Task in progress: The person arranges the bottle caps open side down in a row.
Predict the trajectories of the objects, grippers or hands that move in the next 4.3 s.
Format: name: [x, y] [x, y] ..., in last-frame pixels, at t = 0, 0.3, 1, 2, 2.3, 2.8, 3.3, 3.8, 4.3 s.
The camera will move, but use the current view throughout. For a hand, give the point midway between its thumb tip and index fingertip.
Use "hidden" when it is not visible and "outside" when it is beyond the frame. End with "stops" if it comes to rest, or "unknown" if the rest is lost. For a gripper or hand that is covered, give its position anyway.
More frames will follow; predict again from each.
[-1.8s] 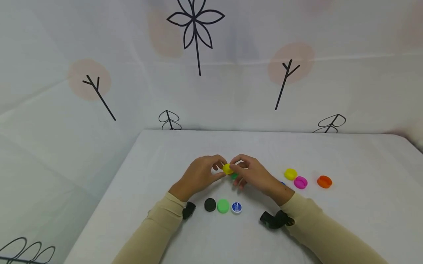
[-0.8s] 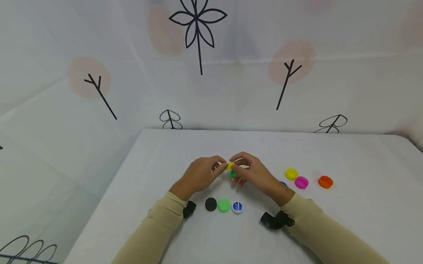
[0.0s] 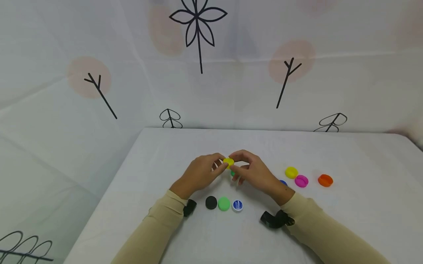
yellow bottle cap: [229, 162] [229, 160] [229, 156] [244, 162] [254, 177] [253, 188] [252, 195] [252, 202] [251, 206]
left hand: [233, 165] [233, 163] [234, 158] [248, 165] [258, 181] [258, 192] [255, 198] [257, 207] [254, 209]
right hand: [235, 163] [235, 161] [235, 159] [251, 165] [261, 181] [260, 191] [258, 199] [258, 206] [258, 208]

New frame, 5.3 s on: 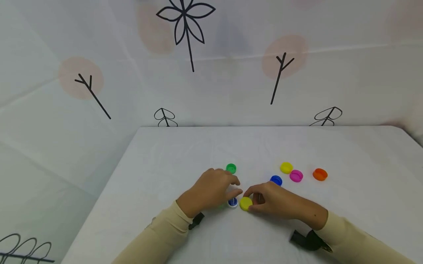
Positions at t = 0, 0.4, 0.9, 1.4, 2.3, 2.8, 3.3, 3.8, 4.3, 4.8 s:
dark green bottle cap: [231, 169] [231, 169] [231, 169] [231, 169] [230, 169] [232, 169] [230, 170] [230, 171] [229, 166] [228, 160]
left hand: [246, 190] [237, 176] [232, 170] [232, 171] [230, 171] [231, 172] [230, 171] [232, 171] [232, 166] [232, 161]
right hand: [252, 206] [250, 200] [246, 175] [240, 170] [240, 172] [240, 171] [239, 172] [239, 173] [237, 169] [235, 162]

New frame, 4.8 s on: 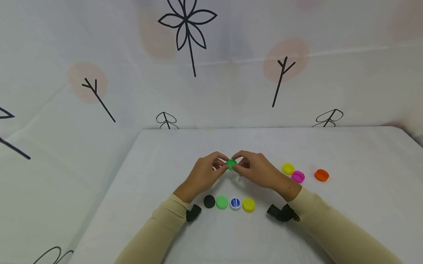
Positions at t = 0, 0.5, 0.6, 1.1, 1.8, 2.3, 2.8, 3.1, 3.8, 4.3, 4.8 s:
dark green bottle cap: [231, 164] [232, 166] [232, 166] [232, 166] [233, 164] [233, 163] [232, 162] [232, 162] [233, 159] [244, 166] [262, 184]
left hand: [235, 165] [236, 167] [236, 167] [236, 168] [236, 167] [236, 166] [236, 164] [237, 164] [238, 161] [250, 168] [268, 186]
right hand: [238, 165] [239, 164] [239, 165] [239, 167] [240, 166] [240, 166] [240, 164] [239, 164] [240, 161] [253, 169] [270, 188]

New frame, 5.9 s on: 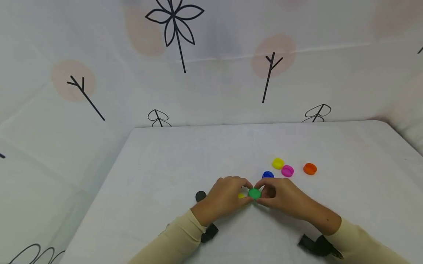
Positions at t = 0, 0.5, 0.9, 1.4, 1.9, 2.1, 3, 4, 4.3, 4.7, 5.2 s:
left hand: [259, 195] [260, 201] [259, 203] [258, 203] [261, 186] [268, 179] [270, 184] [271, 172] [270, 171] [270, 173] [271, 178]
right hand: [262, 198] [263, 201] [263, 202] [262, 203] [270, 188] [275, 181] [274, 184] [275, 175] stops

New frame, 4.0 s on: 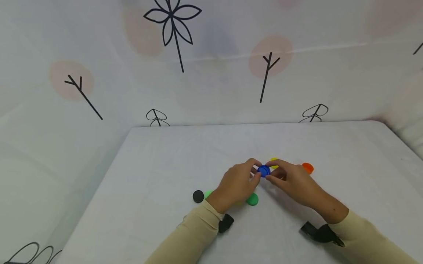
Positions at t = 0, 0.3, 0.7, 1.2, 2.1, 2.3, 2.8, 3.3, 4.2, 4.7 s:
blue bottle cap: [264, 171] [262, 171] [262, 173] [264, 177] [265, 179] [265, 180] [265, 187] [265, 193] stops
left hand: [268, 171] [267, 170] [268, 172] [269, 177] [271, 180] [270, 182] [270, 186] [269, 190] stops
right hand: [272, 174] [271, 174] [271, 174] [273, 174] [274, 179] [274, 182] [274, 190] [274, 194] unknown

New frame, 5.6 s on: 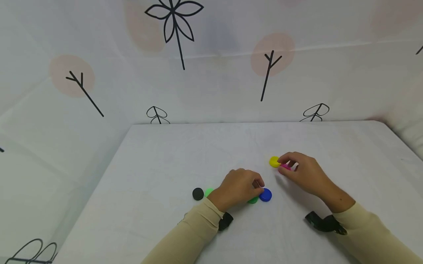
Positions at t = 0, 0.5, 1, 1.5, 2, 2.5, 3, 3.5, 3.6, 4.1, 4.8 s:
pink bottle cap: [285, 168] [286, 170] [284, 172] [280, 175] [280, 175] [280, 175] [279, 173] [277, 171] [277, 170] [279, 170] [277, 179]
left hand: [270, 191] [279, 180] [289, 178] [286, 181] [286, 182] [286, 180] [283, 173] [281, 171] [280, 170] [281, 170] [282, 181]
right hand: [284, 167] [289, 168] [289, 175] [286, 179] [286, 179] [286, 179] [284, 176] [283, 174] [282, 173] [284, 167] [287, 179]

